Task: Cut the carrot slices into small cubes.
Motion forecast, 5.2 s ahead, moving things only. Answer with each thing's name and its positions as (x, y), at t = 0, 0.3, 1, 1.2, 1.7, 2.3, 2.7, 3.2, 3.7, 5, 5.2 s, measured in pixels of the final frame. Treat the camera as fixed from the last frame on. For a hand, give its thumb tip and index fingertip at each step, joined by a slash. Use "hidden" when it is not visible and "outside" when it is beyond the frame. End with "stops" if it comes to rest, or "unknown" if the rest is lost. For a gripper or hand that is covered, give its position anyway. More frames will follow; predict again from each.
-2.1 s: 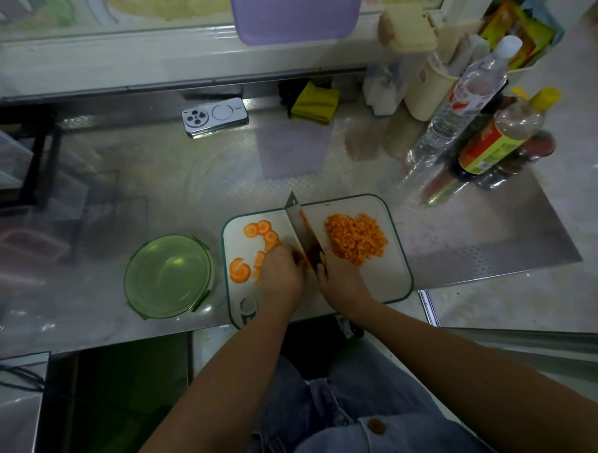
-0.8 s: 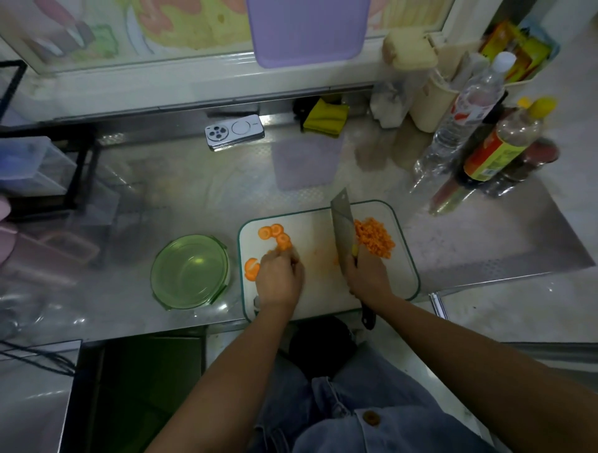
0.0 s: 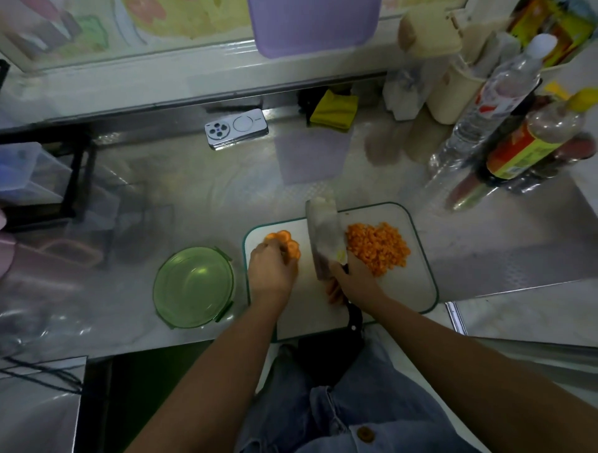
steel cleaver with black handle: (329, 248) (328, 246) (328, 245) (328, 244) (328, 244) (327, 245) (328, 244) (327, 242) (350, 259) (335, 258) (333, 258)
small stack of carrot slices: (292, 249) (292, 250) (294, 248) (295, 248) (294, 250) (293, 253) (295, 254) (298, 257) (321, 276) stops
left hand: (292, 252)/(286, 249) (296, 254)/(284, 257) (287, 248)/(290, 253) (291, 248)/(291, 234) (291, 239)/(294, 245) (291, 246)/(290, 250) (288, 253)/(291, 252) (296, 254)/(292, 251) (318, 276)/(310, 265) (321, 274)/(319, 266) (321, 271)/(319, 264)
right hand: (332, 262)/(330, 265) (331, 260)/(331, 266) (330, 260)/(330, 265) (330, 259)/(329, 265) (331, 260)/(331, 266) (331, 260)/(331, 267) (330, 260)/(331, 267) (335, 260)/(333, 262) (357, 278)/(356, 278) (347, 279)/(347, 275) (345, 279)/(348, 275)

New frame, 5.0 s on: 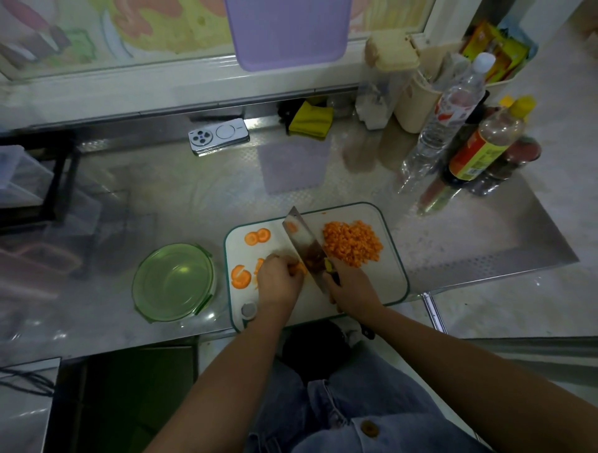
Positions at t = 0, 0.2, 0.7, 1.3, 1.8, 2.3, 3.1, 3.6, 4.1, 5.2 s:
left hand: (299, 268)/(298, 261) (299, 266)/(298, 259) (293, 267)/(288, 254) (307, 270)/(295, 260) (305, 269)/(294, 262) (282, 265)/(288, 255) (297, 268)/(299, 266) (292, 263)/(289, 257) (306, 274)/(298, 260) (307, 271)/(299, 276)
right hand: (323, 271)/(324, 269) (322, 271)/(324, 269) (320, 270)/(323, 261) (323, 272)/(326, 271) (321, 272)/(327, 275) (329, 269)/(325, 270) (329, 267)/(326, 268) (326, 265)/(327, 265) (327, 268)/(328, 258) (321, 271)/(319, 256)

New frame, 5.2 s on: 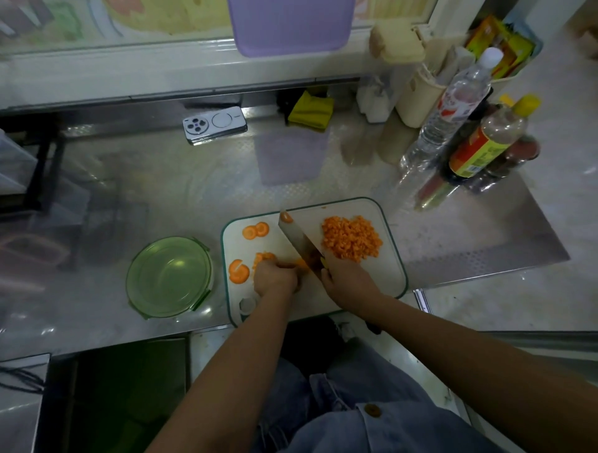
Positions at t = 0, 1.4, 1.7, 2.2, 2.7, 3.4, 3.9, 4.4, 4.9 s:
steel cleaver with black handle: (307, 249) (299, 248) (300, 245) (302, 251) (297, 249) (336, 231) (342, 228) (334, 235) (322, 245)
left hand: (307, 266)/(298, 271) (309, 265)/(296, 268) (310, 265)/(294, 270) (299, 265)/(297, 272) (302, 269)/(297, 270) (297, 263)/(291, 256) (308, 271)/(311, 251) (306, 266)/(307, 256) (298, 263)/(290, 252)
right hand: (322, 267)/(319, 252) (313, 268)/(312, 258) (313, 264)/(314, 255) (317, 273)/(314, 258) (311, 269)/(311, 260) (341, 248)/(341, 251) (347, 249)/(348, 250) (341, 252)/(341, 254) (329, 266)/(329, 264)

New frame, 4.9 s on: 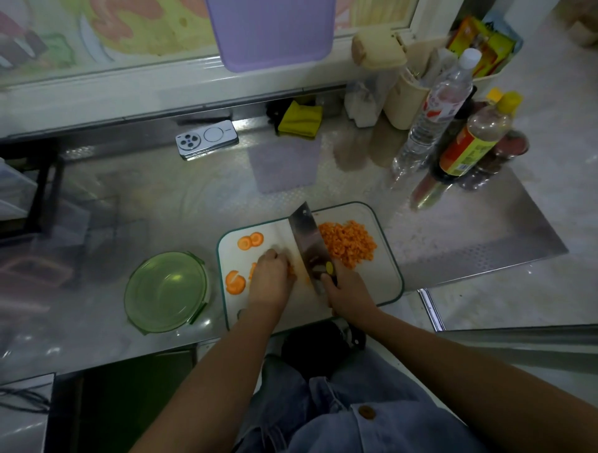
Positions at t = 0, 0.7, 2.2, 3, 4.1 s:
steel cleaver with black handle: (315, 252) (315, 249) (297, 247) (291, 248) (289, 252)
small stack of carrot slices: (291, 271) (292, 275) (282, 269) (277, 271) (277, 275)
left hand: (293, 271)/(285, 260) (298, 281)/(292, 263) (291, 271)/(292, 269) stops
right hand: (323, 272)/(323, 271) (322, 266)/(325, 266) (307, 268)/(310, 264) (303, 271)/(305, 266) (300, 275)/(301, 266)

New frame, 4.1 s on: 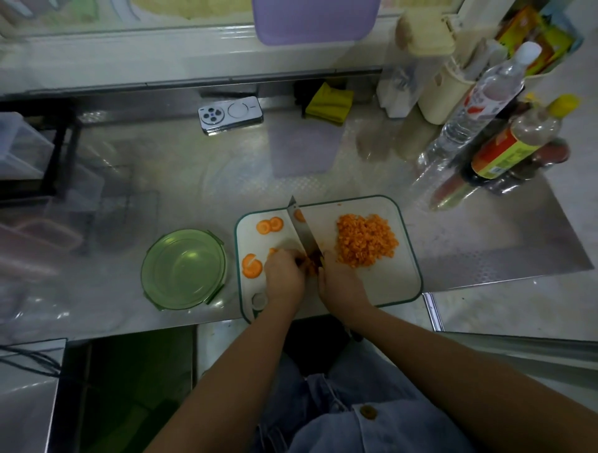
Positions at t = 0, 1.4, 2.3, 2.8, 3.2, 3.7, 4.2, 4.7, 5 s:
steel cleaver with black handle: (309, 241) (311, 245) (307, 243) (322, 236) (308, 248) (338, 239) (326, 234) (337, 224) (318, 234)
left hand: (305, 262)/(308, 261) (303, 262)/(307, 259) (298, 265)/(295, 253) (299, 263)/(297, 258) (288, 270)/(291, 262) (311, 265)/(310, 261) (313, 251)/(310, 243) (318, 253)/(320, 250) (308, 253)/(306, 254)
right hand: (319, 265)/(320, 256) (320, 268)/(321, 262) (317, 266)/(319, 254) (328, 258)/(331, 252) (318, 270)/(317, 260) (345, 259)/(347, 256) (338, 255)/(337, 243) (344, 245)/(346, 243) (329, 256)/(329, 238)

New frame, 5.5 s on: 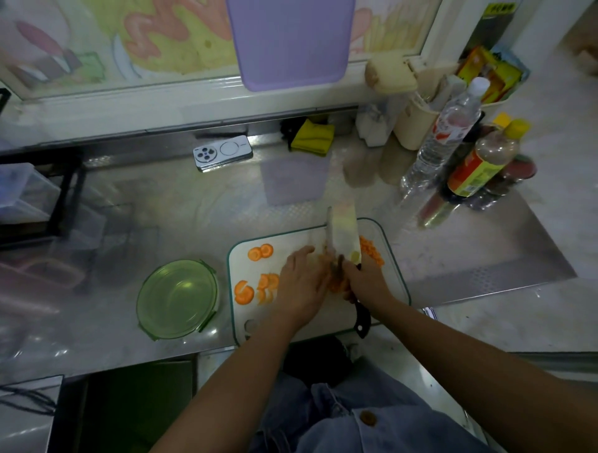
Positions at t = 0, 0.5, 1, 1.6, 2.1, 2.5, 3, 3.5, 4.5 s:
steel cleaver with black handle: (346, 245) (356, 247) (340, 255) (308, 266) (326, 250) (332, 255) (307, 260) stops
left hand: (328, 272)/(329, 256) (308, 273)/(307, 264) (298, 276)/(300, 275) (298, 273)/(296, 280) (312, 270)/(307, 276) (286, 279)/(278, 278) (261, 258)/(258, 250) (260, 259)/(257, 250) (268, 253)/(269, 248)
right hand: (345, 258)/(341, 265) (357, 256)/(354, 252) (344, 266)/(344, 269) (322, 285)/(321, 271) (336, 270)/(338, 263) (335, 272)/(336, 274) (314, 276)/(317, 272) stops

